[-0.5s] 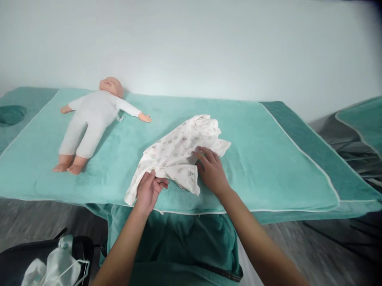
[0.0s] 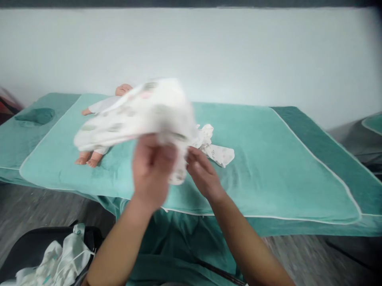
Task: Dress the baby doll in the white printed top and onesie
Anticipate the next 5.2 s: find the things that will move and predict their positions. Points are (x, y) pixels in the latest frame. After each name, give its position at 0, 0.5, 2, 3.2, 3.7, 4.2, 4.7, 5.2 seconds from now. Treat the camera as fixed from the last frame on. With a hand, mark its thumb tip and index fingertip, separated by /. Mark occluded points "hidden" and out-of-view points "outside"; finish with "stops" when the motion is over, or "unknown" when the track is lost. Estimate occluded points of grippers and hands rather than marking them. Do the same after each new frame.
white printed long-sleeved baby top: (206, 145) (206, 145) (138, 197) hidden (141, 256) (151, 227) (152, 215) (166, 224)
white printed baby onesie pants: (152, 118) hidden (260, 161) (281, 194) stops
left hand: (173, 147)/(177, 147) (192, 193)/(207, 187) (136, 164)/(135, 153) (154, 177)/(162, 174) (141, 176)/(156, 160) (122, 166)/(142, 152) (121, 162)/(137, 143) (145, 172)/(165, 154)

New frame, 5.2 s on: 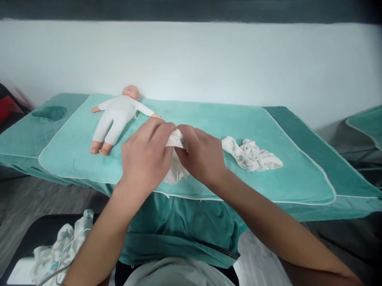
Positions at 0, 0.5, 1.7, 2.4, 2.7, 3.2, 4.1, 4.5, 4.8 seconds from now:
white printed long-sleeved baby top: (175, 157) (174, 159) (176, 138) (176, 136) (173, 135) (175, 134) (179, 136) stops
left hand: (157, 141)/(172, 129) (131, 142)/(140, 130) (166, 123)/(167, 118) (172, 133)/(172, 134) (171, 144)/(170, 150) stops
right hand: (181, 141)/(176, 136) (220, 137)/(210, 133) (181, 126)/(182, 118) (178, 130)/(181, 123) (176, 136)/(179, 128) (189, 157)/(187, 149) (221, 133)/(223, 133) (231, 118)/(232, 116) (227, 127)/(228, 121)

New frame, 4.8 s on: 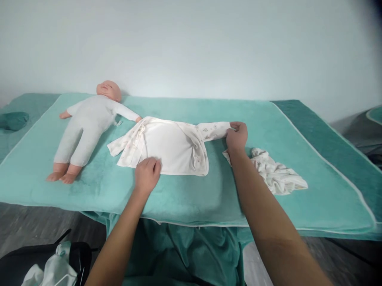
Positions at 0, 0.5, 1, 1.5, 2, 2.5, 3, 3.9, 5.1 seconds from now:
white printed long-sleeved baby top: (168, 146) (168, 146) (168, 146) (161, 149) (157, 150) (165, 151) (167, 150) (165, 150) (160, 150)
left hand: (158, 161)/(156, 168) (158, 161)/(156, 168) (158, 161)/(157, 169) (150, 164)/(152, 163) (126, 163)/(127, 158) (157, 170)/(159, 167) (123, 151)/(122, 146) (124, 144)/(125, 140) (121, 165)/(119, 158)
right hand: (229, 132)/(230, 124) (220, 132)/(217, 125) (205, 135)/(207, 128) (151, 138)/(151, 133) (146, 127)/(149, 129) (165, 133)/(164, 129) (161, 130)/(161, 126) (159, 130)/(160, 128) (147, 131)/(146, 124)

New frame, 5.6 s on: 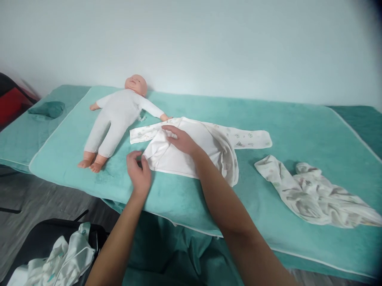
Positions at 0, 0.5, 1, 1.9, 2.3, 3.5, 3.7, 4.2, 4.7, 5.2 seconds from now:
left hand: (144, 157)/(145, 156) (162, 166)/(165, 164) (162, 166)/(165, 164) (160, 164)/(164, 163) (160, 164)/(163, 164) (160, 163)/(163, 163) (159, 164)/(163, 163) (158, 163)/(163, 162) (158, 162)/(163, 162) (161, 164)/(164, 163)
right hand: (168, 138)/(161, 128) (178, 130)/(177, 124) (175, 126)/(172, 118) (191, 135)/(199, 125) (190, 142)/(197, 131) (212, 174)/(205, 166) (184, 147)/(188, 135) (193, 149)/(195, 137) (223, 153)/(230, 148) (225, 143)/(224, 144)

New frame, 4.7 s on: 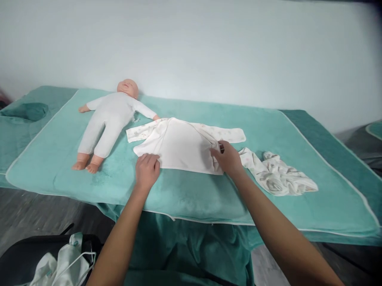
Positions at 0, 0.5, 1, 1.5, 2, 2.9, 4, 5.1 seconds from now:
white printed long-sleeved baby top: (180, 145) (184, 144) (186, 142) (190, 142) stops
left hand: (156, 160)/(159, 159) (158, 161)/(161, 160) (213, 166)/(208, 164) (215, 164)/(217, 160) (220, 171)/(224, 168) (211, 166)/(218, 163) (214, 168)/(219, 166) (225, 173)/(226, 170)
right hand: (211, 148)/(215, 144) (212, 139)/(211, 141) (208, 128)/(209, 127) (213, 128)/(210, 127) (214, 134)/(210, 126) (214, 130)/(213, 126) (201, 145)/(196, 138) (210, 126)/(208, 125)

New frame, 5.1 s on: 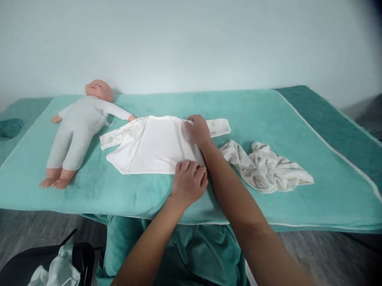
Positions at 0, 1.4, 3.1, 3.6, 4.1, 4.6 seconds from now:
white printed long-sleeved baby top: (161, 145) (159, 151) (139, 151) (138, 150) (144, 152) (139, 151)
baby doll with white cloth body: (83, 122) (83, 122) (165, 145) (166, 145) (164, 145) (170, 145)
left hand: (203, 174)/(204, 171) (161, 164)/(165, 165) (157, 160)/(150, 144) (146, 155)/(149, 151) (125, 134)/(126, 135) (124, 133)/(125, 133)
right hand: (188, 122)/(187, 120) (190, 136)/(187, 133) (164, 112)/(174, 92) (130, 139)/(134, 133) (132, 127)/(142, 127) (137, 129)/(144, 129)

